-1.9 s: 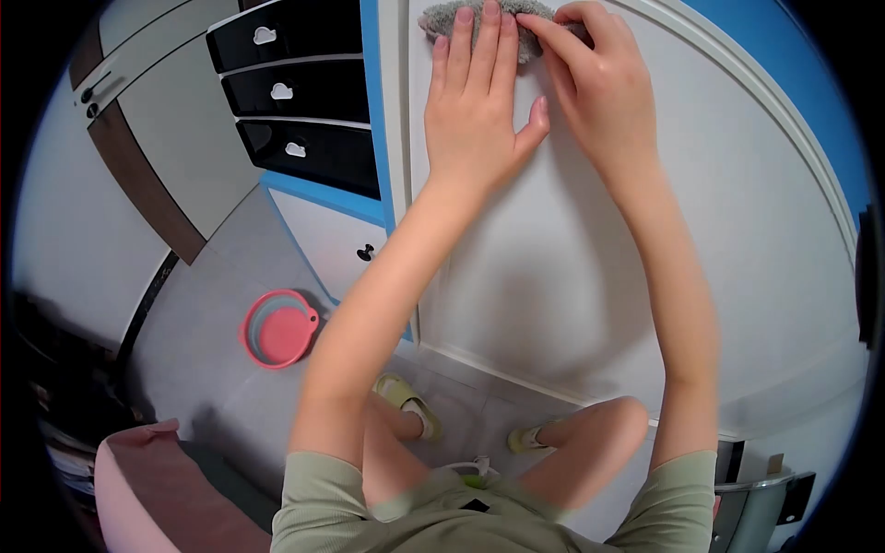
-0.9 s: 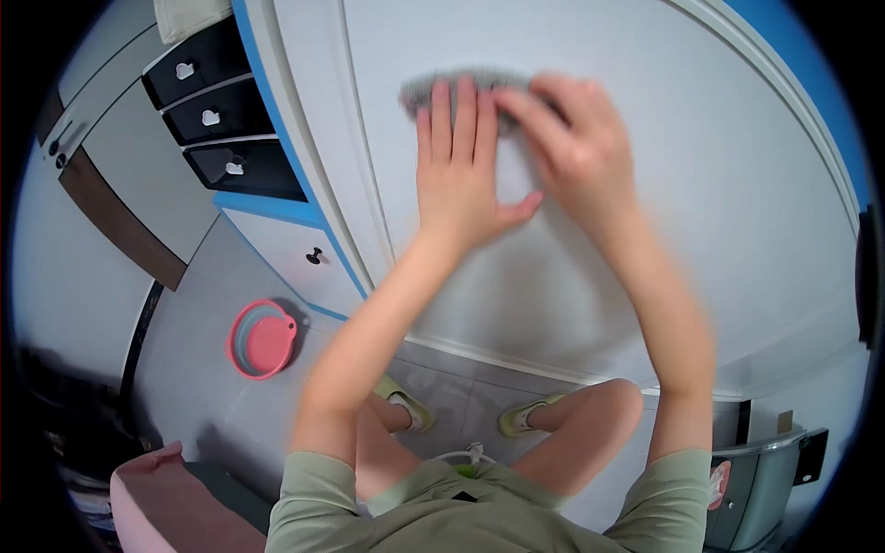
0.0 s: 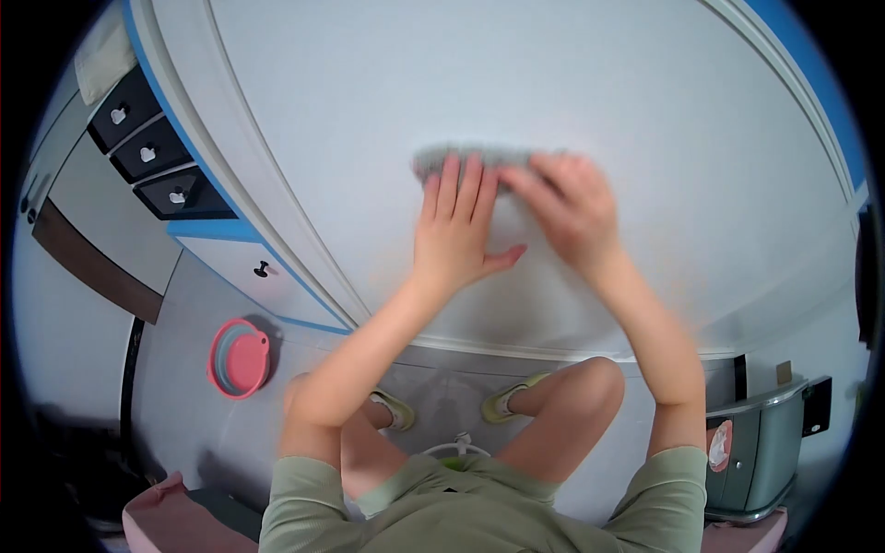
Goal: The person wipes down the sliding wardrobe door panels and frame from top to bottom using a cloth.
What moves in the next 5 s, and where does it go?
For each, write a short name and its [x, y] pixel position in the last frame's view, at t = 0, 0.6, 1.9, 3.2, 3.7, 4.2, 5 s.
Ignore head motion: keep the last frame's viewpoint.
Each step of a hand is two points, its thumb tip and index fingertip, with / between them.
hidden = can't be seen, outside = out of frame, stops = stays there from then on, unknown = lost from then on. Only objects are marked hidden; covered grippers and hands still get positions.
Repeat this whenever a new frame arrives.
gray cleaning cloth: [487, 163] [560, 36] [616, 251] [705, 241] [705, 268] [757, 234] [738, 276]
left hand: [514, 248]/[483, 170] [588, 159]/[561, 44] [593, 293]/[611, 255] [675, 288]/[700, 249] [676, 301]/[701, 274] [728, 283]/[754, 247] [707, 313]/[733, 285]
right hand: [534, 196]/[513, 173] [610, 79]/[605, 46] [636, 273]/[636, 261] [720, 266]/[724, 258] [713, 284]/[718, 279] [765, 254]/[768, 249] [746, 289]/[748, 283]

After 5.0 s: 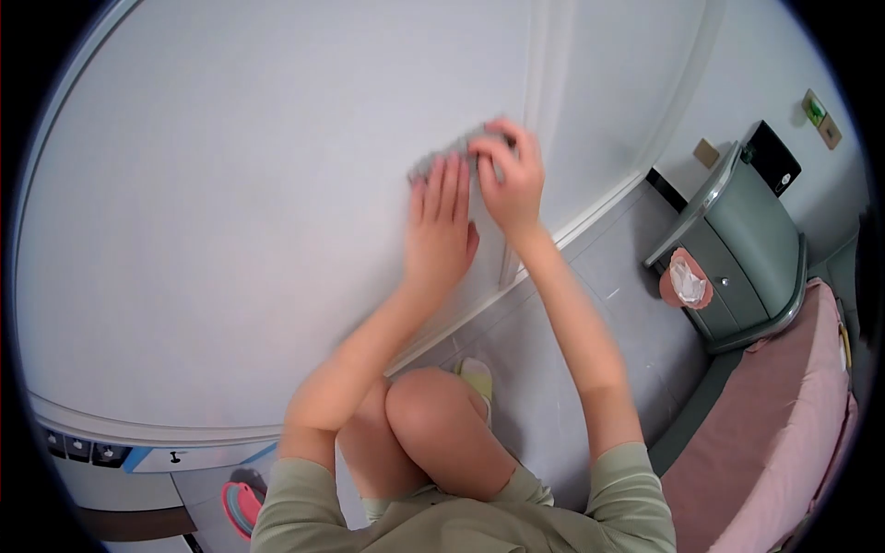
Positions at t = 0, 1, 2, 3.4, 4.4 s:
gray cleaning cloth: [460, 152] [457, 157] [276, 198] [280, 368] [235, 394]
left hand: [469, 225]/[462, 169] [442, 231]/[454, 175] [310, 270]/[286, 215] [319, 380]/[291, 366] [277, 397]/[244, 389]
right hand: [488, 153]/[478, 148] [482, 166]/[472, 158] [320, 205]/[293, 202] [295, 369]/[287, 372] [246, 397]/[234, 402]

